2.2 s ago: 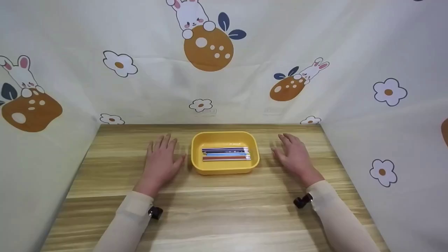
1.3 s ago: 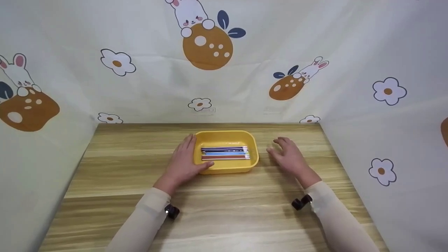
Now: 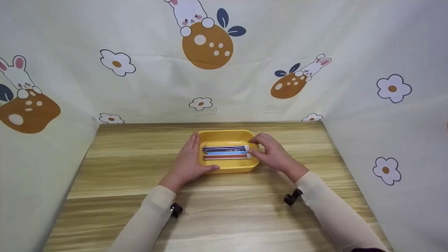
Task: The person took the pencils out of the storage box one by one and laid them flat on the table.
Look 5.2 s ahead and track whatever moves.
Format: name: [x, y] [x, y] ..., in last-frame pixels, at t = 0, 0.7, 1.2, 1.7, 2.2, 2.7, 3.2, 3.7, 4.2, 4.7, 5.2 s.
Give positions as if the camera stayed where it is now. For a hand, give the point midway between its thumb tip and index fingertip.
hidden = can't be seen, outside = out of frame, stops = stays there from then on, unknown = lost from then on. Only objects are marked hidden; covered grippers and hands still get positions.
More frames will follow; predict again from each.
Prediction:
yellow pencil: [227, 160] [227, 160] [227, 160] [227, 162] [227, 162] [227, 159] [228, 156] [232, 153] [240, 148] [258, 143] [276, 138]
right hand: [246, 149] [226, 158] [222, 162] [221, 164] [221, 165] [223, 163] [225, 160] [228, 156] [237, 152] [253, 147] [270, 141]

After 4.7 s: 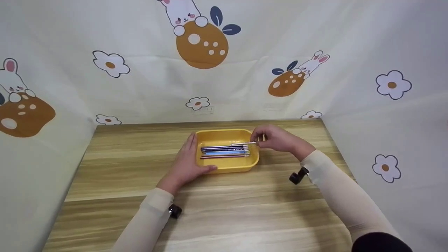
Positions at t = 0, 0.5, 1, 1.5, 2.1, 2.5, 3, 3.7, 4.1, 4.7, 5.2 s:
yellow pencil: [255, 143] [274, 137] [284, 134] [284, 136] [282, 139] stops
right hand: [251, 146] [268, 140] [277, 137] [277, 138] [275, 141] [275, 143] [273, 143] [272, 143] [268, 136] [235, 145] [219, 158]

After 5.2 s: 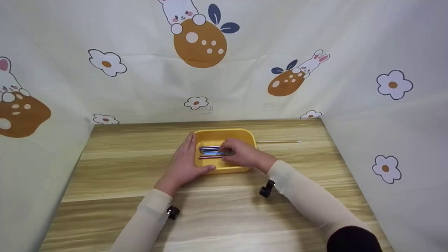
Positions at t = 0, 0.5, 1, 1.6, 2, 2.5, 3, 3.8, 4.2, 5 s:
red pencil: [222, 157] [222, 157] [223, 160] [223, 160] [222, 158] [225, 153] [235, 150] [258, 146] [270, 144] [283, 144]
right hand: [218, 158] [216, 160] [217, 162] [217, 163] [216, 161] [221, 156] [231, 153] [253, 150] [265, 147] [277, 146]

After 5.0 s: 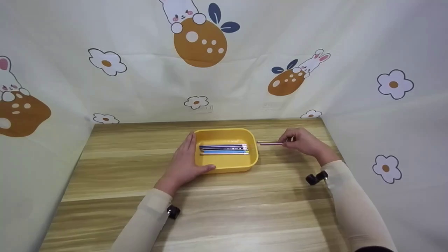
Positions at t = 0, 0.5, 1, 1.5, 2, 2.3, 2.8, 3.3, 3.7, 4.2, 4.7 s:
right hand: [278, 146] [278, 146] [274, 148] [273, 148] [273, 148] [273, 148] [267, 144] [247, 143] [229, 151] [219, 156] [217, 158]

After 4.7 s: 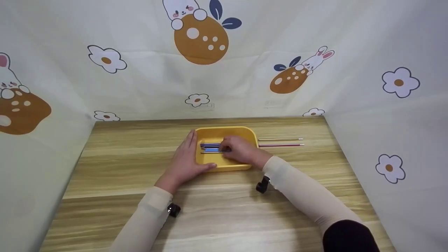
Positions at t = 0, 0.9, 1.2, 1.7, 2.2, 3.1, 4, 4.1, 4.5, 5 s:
yellow pencil: [223, 153] [224, 156] [225, 156] [225, 153] [227, 149] [242, 149] [270, 148] [273, 148] [283, 147] [288, 148]
right hand: [218, 156] [218, 158] [220, 158] [220, 157] [223, 152] [239, 151] [265, 150] [267, 150] [277, 148] [282, 150]

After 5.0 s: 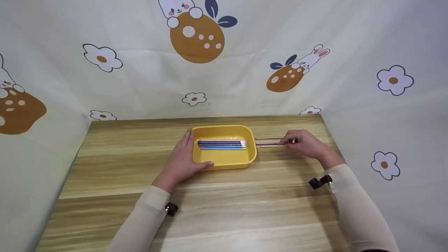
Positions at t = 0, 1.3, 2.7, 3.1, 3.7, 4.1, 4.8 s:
right hand: [279, 148] [274, 151] [256, 144] [239, 143] [220, 149] [217, 151] [216, 153]

